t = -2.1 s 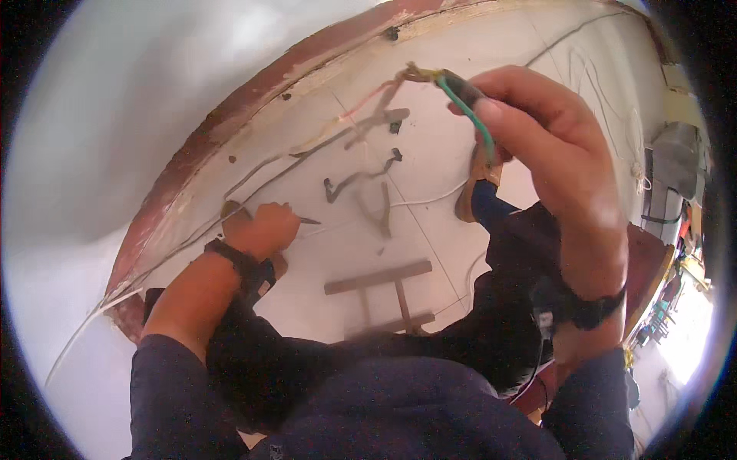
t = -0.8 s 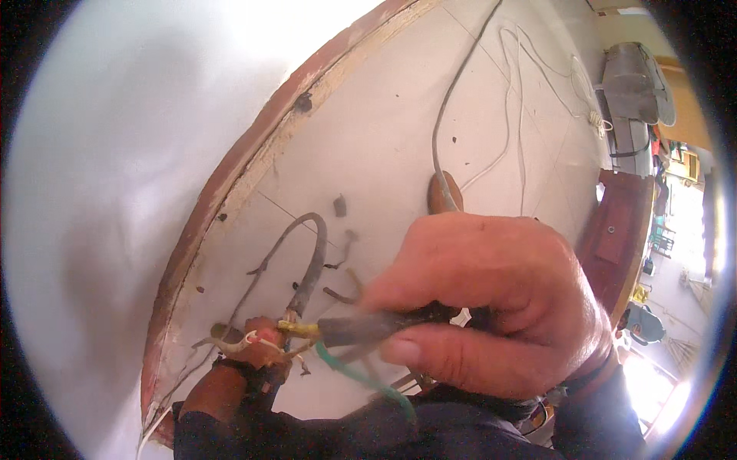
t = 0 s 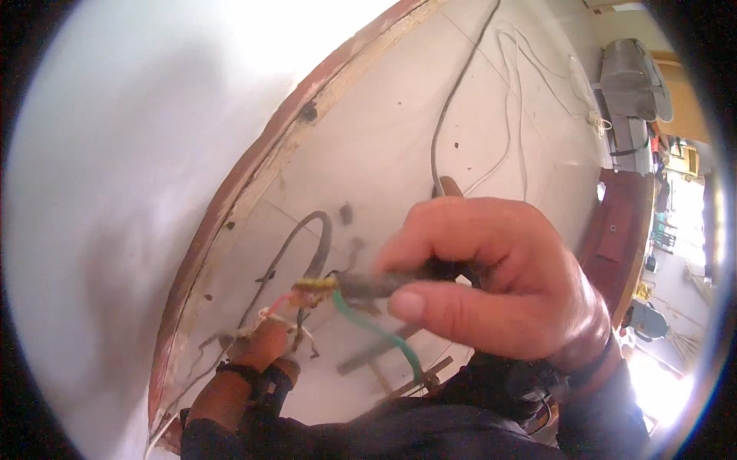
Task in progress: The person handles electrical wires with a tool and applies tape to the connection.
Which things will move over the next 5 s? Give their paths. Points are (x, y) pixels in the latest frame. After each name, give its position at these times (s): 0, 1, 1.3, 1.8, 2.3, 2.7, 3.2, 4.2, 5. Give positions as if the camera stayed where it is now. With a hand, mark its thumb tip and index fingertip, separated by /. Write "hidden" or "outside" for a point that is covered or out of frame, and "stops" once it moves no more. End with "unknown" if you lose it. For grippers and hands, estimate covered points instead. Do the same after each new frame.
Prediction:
dark cable with spliced colored wires: (366, 284) (490, 343) (428, 406) (392, 439) (355, 381) (338, 377) (346, 386) (373, 338) (378, 347)
white-handled scissors: hidden outside outside (350, 374) (336, 337) (327, 345) (270, 399) (267, 364) (278, 358)
left hand: (286, 337)/(284, 332) outside outside/(315, 459) (349, 411)/(337, 393) (313, 407)/(311, 383) (337, 402)/(318, 373) (327, 424)/(298, 406) (269, 412)/(224, 378) (271, 398)/(237, 377)
right hand: (410, 312)/(391, 291) (519, 357)/(481, 312) (479, 412)/(432, 348) (440, 455)/(393, 386) (393, 395)/(367, 348) (373, 402)/(347, 336) (365, 423)/(357, 351) (396, 347)/(382, 315) (395, 360)/(381, 325)

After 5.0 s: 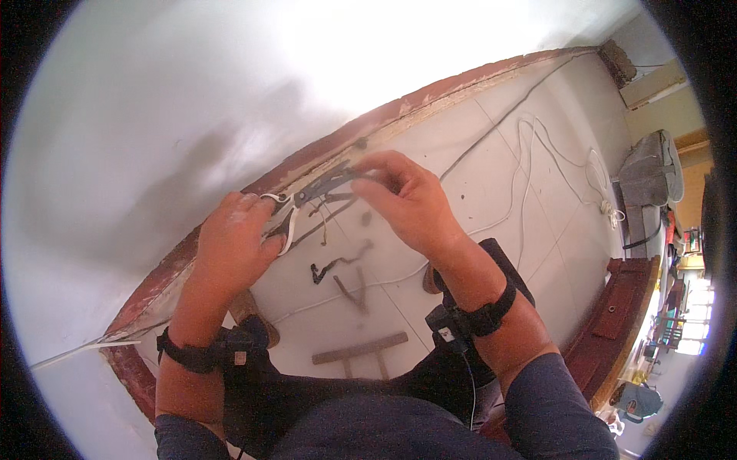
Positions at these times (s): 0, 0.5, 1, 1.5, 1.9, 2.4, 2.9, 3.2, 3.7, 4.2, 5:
dark cable with spliced colored wires: (355, 175) (354, 176) (353, 174) (355, 169) (363, 172) (365, 186) (342, 197) (321, 199) (300, 194) (358, 190) (384, 217)
white-handled scissors: (299, 199) (302, 200) (303, 197) (306, 232) (329, 301) (328, 297) (303, 301) (296, 292) hidden hidden (319, 298)
left hand: (275, 234)/(270, 200) (278, 235)/(272, 213) (283, 235)/(277, 222) (305, 266)/(297, 234) (320, 319)/(304, 308) (319, 310)/(310, 311) (301, 308)/(295, 300) (302, 286)/(304, 268) (314, 246)/(301, 236) (279, 273)/(281, 267) (147, 329)/(138, 323)
right hand: (360, 184)/(360, 166) (359, 185)/(355, 170) (363, 181)/(358, 166) (367, 177)/(362, 162) (373, 179)/(371, 166) (378, 192)/(377, 182) (351, 213)/(352, 199) (342, 218)/(338, 204) (333, 219)/(334, 201) (324, 214)/(325, 197) (387, 229)/(382, 210)

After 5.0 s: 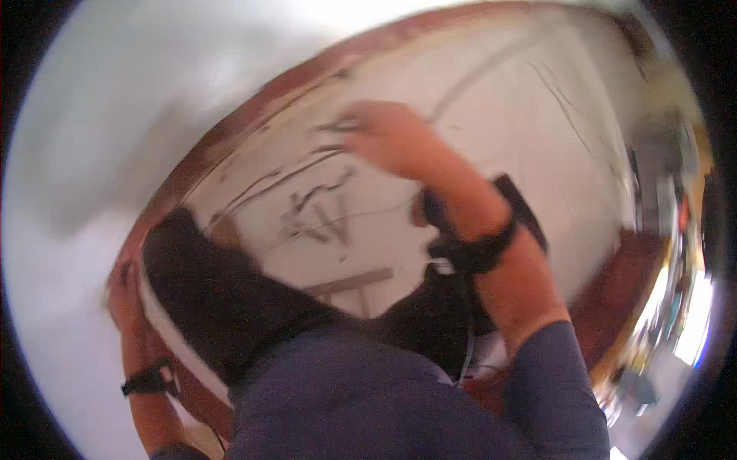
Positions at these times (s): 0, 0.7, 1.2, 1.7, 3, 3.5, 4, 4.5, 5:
dark cable with spliced colored wires: (347, 124) (292, 144) (347, 124) (327, 129) (315, 194) stops
left hand: (129, 267)/(123, 263) (300, 378)/(304, 377) (271, 375)/(272, 371) (174, 347)/(177, 347) (571, 45)/(545, 31) (626, 119)/(622, 111) (634, 132)/(627, 121) (626, 126)/(615, 114) (643, 127)/(639, 120)
right hand: (349, 135)/(345, 118) (337, 118)/(338, 112) (350, 137)/(357, 128) (340, 125)/(342, 126) (426, 434)/(402, 423) (381, 327)/(369, 310) (450, 417)/(438, 405) (542, 381)/(530, 375) (625, 334)/(612, 334)

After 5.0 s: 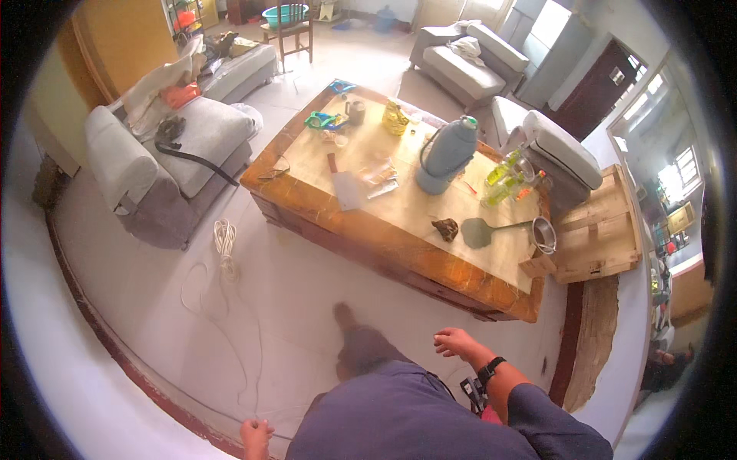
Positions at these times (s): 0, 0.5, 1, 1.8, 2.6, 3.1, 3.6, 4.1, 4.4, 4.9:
left hand: (263, 416)/(263, 421) (228, 364)/(235, 370) (186, 288)/(193, 299) (164, 217)/(166, 224) (180, 157)/(180, 161) (196, 130)/(196, 135) (237, 102)/(236, 106) (272, 85)/(273, 87) (277, 82)/(278, 85) (275, 80)/(279, 81)
right hand: (436, 335)/(435, 335) (378, 235)/(379, 239) (334, 195)/(336, 201) (315, 176)/(319, 183) (290, 169)/(278, 184) (291, 206)/(278, 215) (273, 200)/(262, 206) (234, 193)/(230, 192) (232, 198)/(232, 194) (200, 215)/(205, 205)

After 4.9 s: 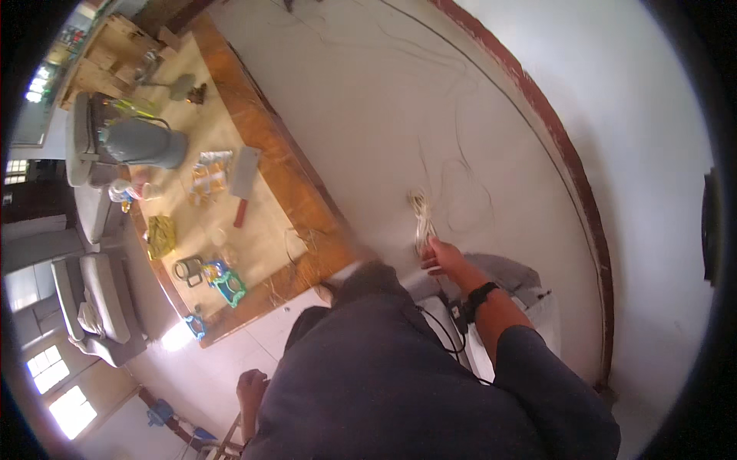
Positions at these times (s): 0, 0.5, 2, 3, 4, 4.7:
left hand: (259, 372)/(257, 370) (262, 376)/(264, 377) (282, 440)/(289, 436) (235, 445)/(238, 446) (218, 448)/(223, 445) (209, 448)/(213, 448)
right hand: (432, 233)/(422, 250) (435, 248)/(425, 262) (200, 321)/(214, 322) (196, 350)/(212, 353) (139, 367)/(145, 366) (138, 400)/(143, 397)

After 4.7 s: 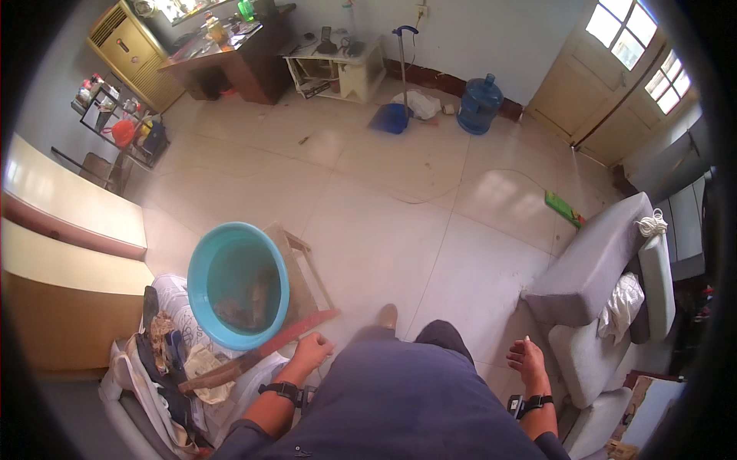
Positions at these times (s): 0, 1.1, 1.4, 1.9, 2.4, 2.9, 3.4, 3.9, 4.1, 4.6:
left hand: (332, 342)/(327, 345) (414, 181)/(411, 189) (422, 127)/(419, 135) (472, 102)/(466, 102) (517, 95)/(516, 93) (555, 96)/(556, 97) (577, 114)/(574, 115) (598, 145)/(596, 147) (601, 160)/(598, 162) (588, 214)/(585, 219)
right hand: (528, 335)/(516, 342) (570, 233)/(559, 243) (574, 203)/(563, 211) (582, 219)/(570, 224) (612, 207)/(601, 210) (607, 197)/(596, 195) (589, 194)/(578, 191) (553, 198)/(545, 193) (551, 198)/(546, 196) (609, 48)/(619, 81)

